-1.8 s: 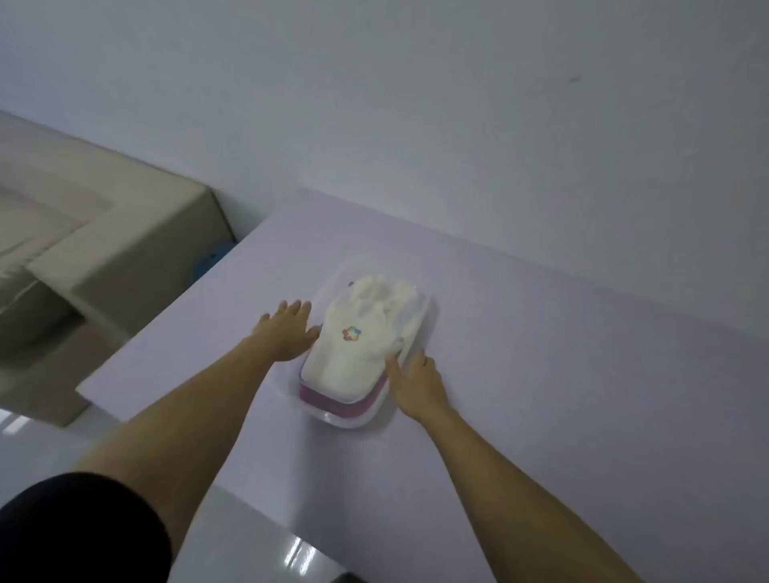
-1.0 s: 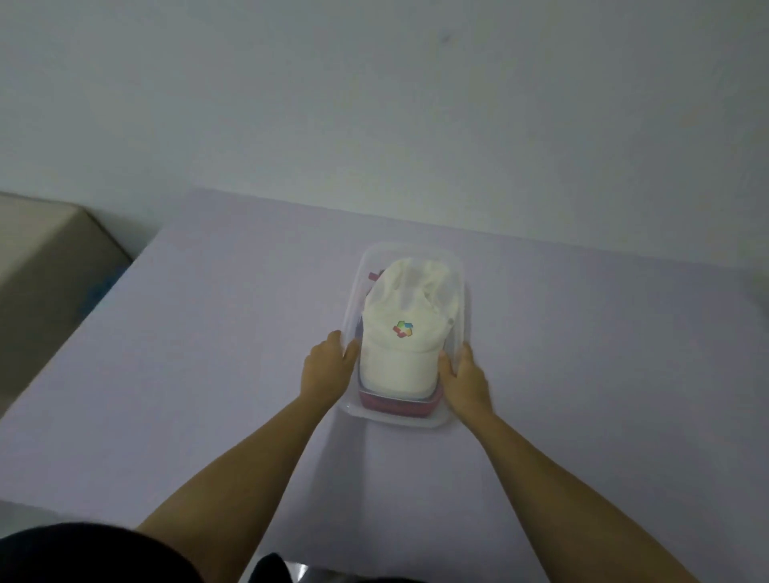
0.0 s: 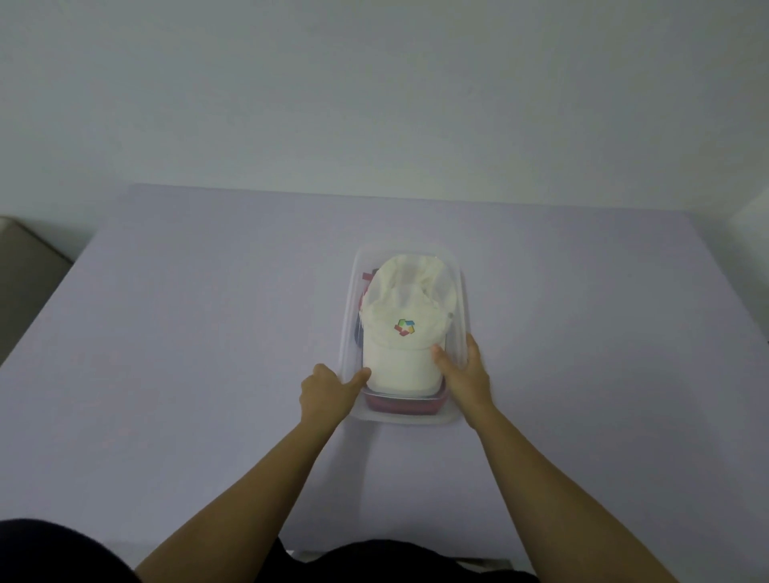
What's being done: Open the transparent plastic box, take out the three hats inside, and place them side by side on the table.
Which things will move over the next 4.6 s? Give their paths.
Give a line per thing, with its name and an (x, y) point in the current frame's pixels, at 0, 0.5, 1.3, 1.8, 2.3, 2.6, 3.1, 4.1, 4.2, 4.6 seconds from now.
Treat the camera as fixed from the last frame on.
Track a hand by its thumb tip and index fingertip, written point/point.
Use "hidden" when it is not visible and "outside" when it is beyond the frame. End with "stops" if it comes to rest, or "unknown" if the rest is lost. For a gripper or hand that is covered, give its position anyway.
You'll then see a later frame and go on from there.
transparent plastic box lid: (405, 332) (405, 332) (406, 323) (266, 303) (294, 337) stops
white cap with colorful logo: (406, 323) (406, 323) (406, 323) (406, 323) (406, 323) (406, 323) (402, 325) (506, 300) (499, 291) (499, 260)
left hand: (367, 367)/(335, 381) (361, 366)/(340, 389) (367, 358)/(344, 352) (195, 344)/(185, 327) (255, 380)/(237, 373) (253, 386)/(223, 362) (355, 326)/(336, 308) (343, 338)/(333, 315) stops
right hand: (433, 345)/(465, 332) (437, 345)/(466, 332) (481, 330)/(465, 333) (455, 371)/(465, 348) (453, 369)/(463, 344) (450, 371)/(463, 345) (410, 404)/(396, 332) (540, 362)/(513, 318) (534, 348)/(509, 307) (495, 310)/(480, 270)

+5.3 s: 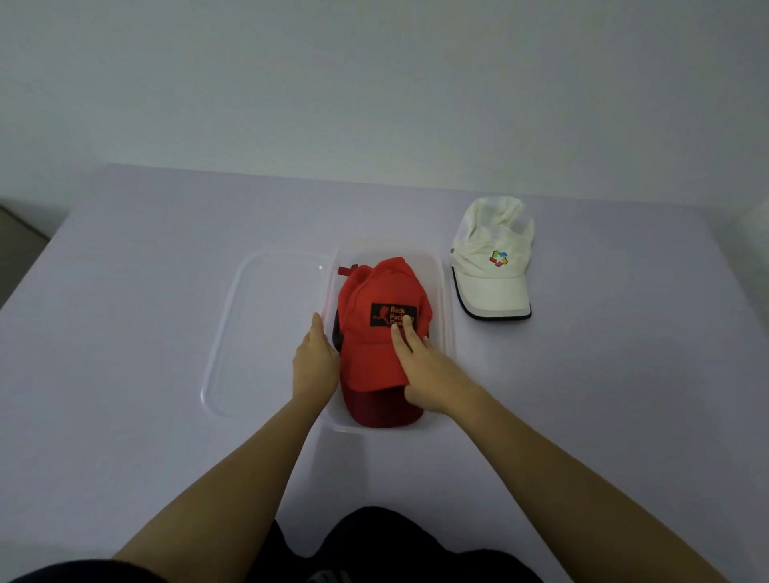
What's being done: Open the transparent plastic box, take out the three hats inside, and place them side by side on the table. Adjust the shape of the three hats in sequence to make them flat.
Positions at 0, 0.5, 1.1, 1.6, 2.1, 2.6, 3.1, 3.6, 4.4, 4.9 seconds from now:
red cap with black patch: (381, 322) (399, 296) (548, 384) (633, 410) (634, 381) (642, 376) stops
dark gray cap with maroon brim: (380, 409) (380, 409) (380, 409) (380, 409) (380, 409) (380, 409) (391, 351) (441, 315) (683, 313) (768, 351)
left hand: (321, 342)/(312, 316) (336, 273)/(365, 281) (493, 344)/(510, 367) (617, 381)/(582, 369) (632, 371)/(604, 354) (436, 320)/(412, 299) (374, 352)/(373, 351) (405, 303)/(409, 308) (608, 349)/(628, 305) (714, 367)/(692, 335)
right hand: (413, 380)/(393, 322) (437, 374)/(424, 308) (578, 400)/(582, 361) (671, 405)/(687, 383) (676, 373)/(695, 353) (484, 341)/(487, 307) (406, 342)/(411, 311) (450, 299)/(465, 273) (658, 391)/(657, 293) (726, 373)/(713, 321)

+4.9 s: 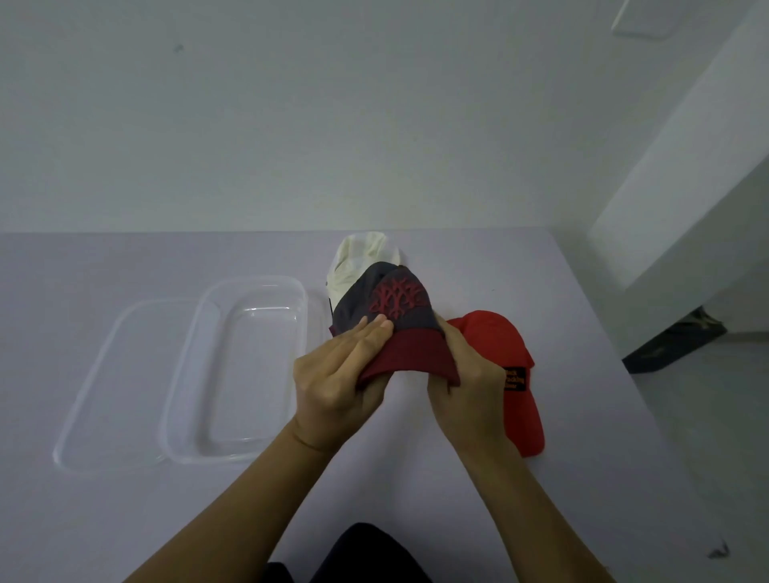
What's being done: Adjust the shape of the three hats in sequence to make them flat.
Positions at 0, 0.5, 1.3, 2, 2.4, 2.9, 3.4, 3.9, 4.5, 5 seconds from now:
dark gray cap with maroon brim: (394, 319) (388, 323) (401, 330) (397, 317) (393, 322) (391, 346) (375, 367) (398, 391) (379, 420) (380, 419)
left hand: (391, 340)/(381, 318) (384, 347)/(376, 327) (392, 342)/(389, 328) (358, 345)/(380, 307) (360, 355)/(374, 315) (354, 307)/(371, 289) (354, 289)/(376, 288) (376, 310)/(384, 326) (363, 352)/(367, 366) (352, 349)/(351, 369)
right hand: (438, 348)/(436, 309) (429, 354)/(435, 309) (436, 356)/(441, 311) (442, 357)/(446, 309) (437, 363)/(422, 311) (432, 374)/(422, 338) (446, 376)/(436, 326) (407, 336)/(406, 319) (389, 369)/(397, 370) (385, 356)/(398, 359)

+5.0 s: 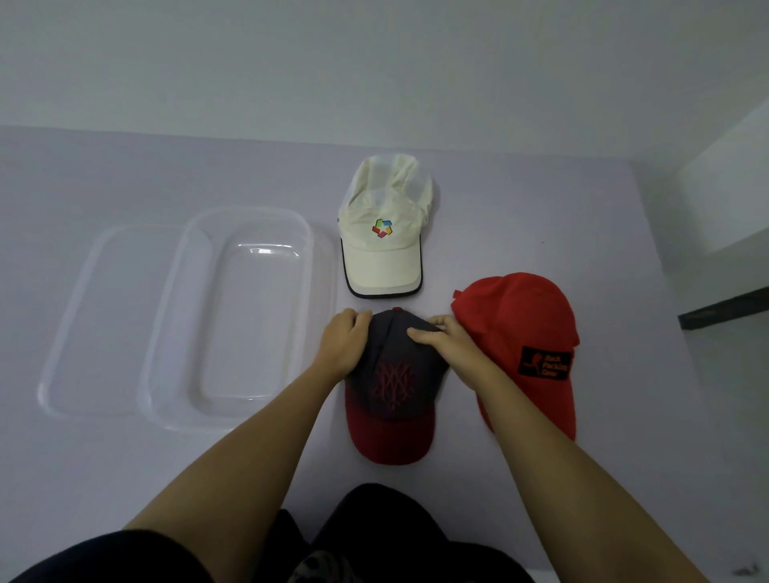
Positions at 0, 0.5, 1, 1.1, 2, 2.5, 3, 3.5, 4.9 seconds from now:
left hand: (364, 310)/(363, 334) (354, 315)/(353, 334) (356, 307)/(361, 324) (357, 309)/(359, 328) (348, 316)/(350, 329) (345, 317)/(347, 331) (339, 314)/(343, 333) (335, 322)/(344, 338) (350, 321)/(347, 342)
right hand: (404, 326)/(419, 325) (412, 320)/(419, 327) (407, 318)/(409, 324) (405, 317)/(411, 322) (433, 317)/(424, 322) (435, 325)/(425, 344) (429, 320)/(418, 339) (434, 320)/(424, 334) (422, 318)/(419, 334)

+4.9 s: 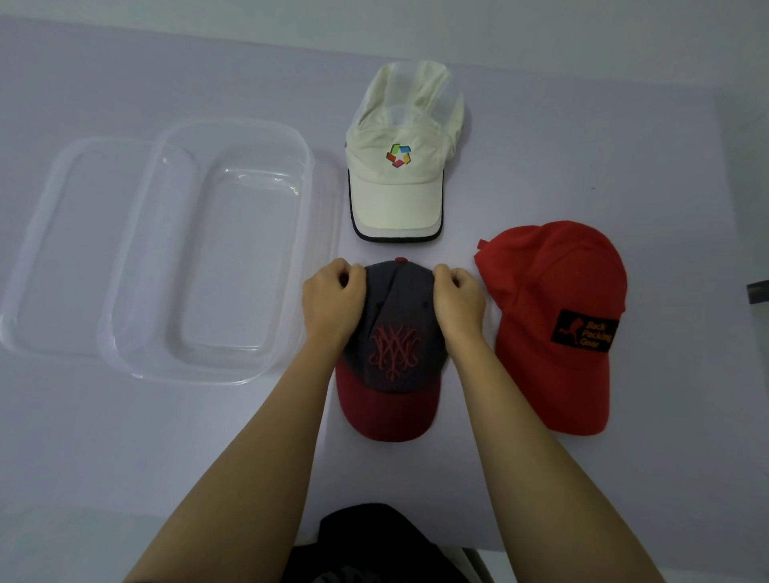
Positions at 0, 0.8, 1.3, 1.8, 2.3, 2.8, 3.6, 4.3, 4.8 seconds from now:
red cap with black patch: (558, 323) (558, 323) (553, 318) (560, 316) (581, 311) (602, 323) (607, 341) (609, 363) (610, 383)
dark gray cap with maroon brim: (390, 349) (405, 340) stops
left hand: (354, 265)/(348, 289) (370, 244)/(375, 227) (514, 425)/(521, 355) (536, 395)/(530, 325) (588, 406)/(543, 312) (580, 401)/(560, 322) (550, 262)/(538, 257) (627, 253)/(632, 250) (610, 248)/(597, 305)
right hand: (440, 267)/(435, 286) (491, 246)/(482, 249) (571, 421)/(603, 363) (597, 391)/(622, 337) (614, 394)/(643, 332) (627, 413)/(674, 350) (631, 438)/(644, 382) (681, 326)/(641, 284) (708, 311)/(658, 303)

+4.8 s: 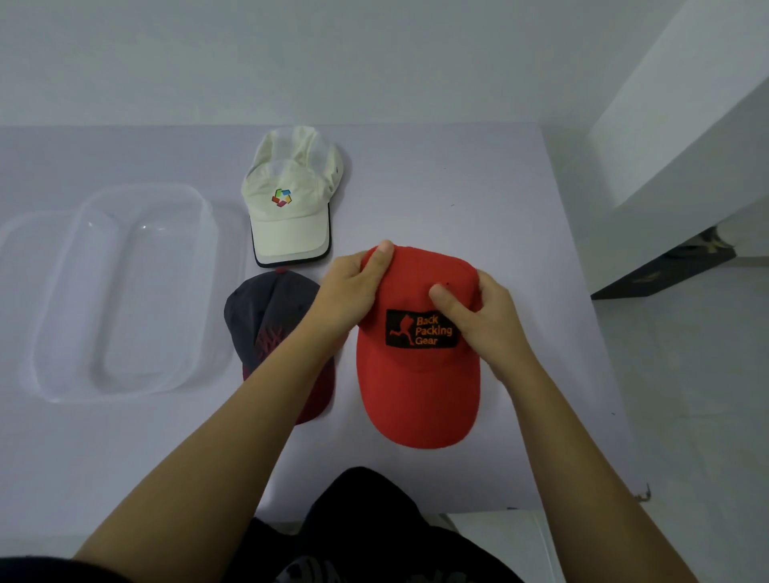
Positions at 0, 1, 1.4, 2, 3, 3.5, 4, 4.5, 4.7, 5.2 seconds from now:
red cap with black patch: (419, 341) (421, 325) (419, 339) (417, 338) (418, 342) stops
left hand: (390, 240)/(395, 283) (378, 255)/(398, 283) (399, 312)/(383, 317) (377, 309)/(360, 291) (377, 282)/(376, 307) (396, 273)/(399, 290) (396, 269)/(397, 287) (395, 281)/(400, 283) (388, 282)/(380, 264) (369, 285)/(375, 296)
right hand: (446, 272)/(438, 275) (454, 324)/(424, 307) (447, 337)/(439, 328) (467, 316)/(473, 303) (462, 291)/(453, 300) (432, 275)/(426, 279) (432, 275)/(432, 279) (435, 281)/(440, 293) (472, 294)/(466, 294) (463, 300)/(458, 316)

